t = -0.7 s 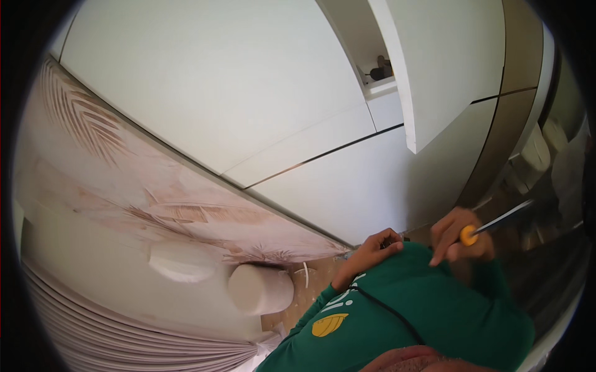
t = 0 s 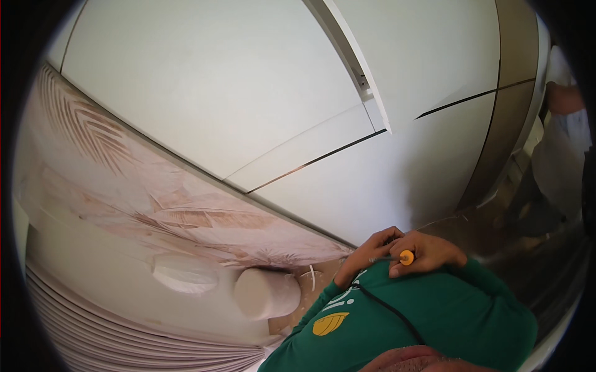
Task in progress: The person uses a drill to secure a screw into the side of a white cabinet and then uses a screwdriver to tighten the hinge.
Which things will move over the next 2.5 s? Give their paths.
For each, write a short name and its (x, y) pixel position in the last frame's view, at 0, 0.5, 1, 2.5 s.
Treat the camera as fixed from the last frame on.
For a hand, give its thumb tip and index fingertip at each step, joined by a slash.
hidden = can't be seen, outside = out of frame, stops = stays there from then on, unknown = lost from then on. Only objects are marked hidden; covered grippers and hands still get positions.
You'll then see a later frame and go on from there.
screwdriver with orange handle: (406, 258) (402, 255) (401, 260) (398, 245)
left hand: (403, 244)/(405, 243) (401, 245)/(403, 244) (401, 246)/(404, 245) (396, 238)/(401, 228)

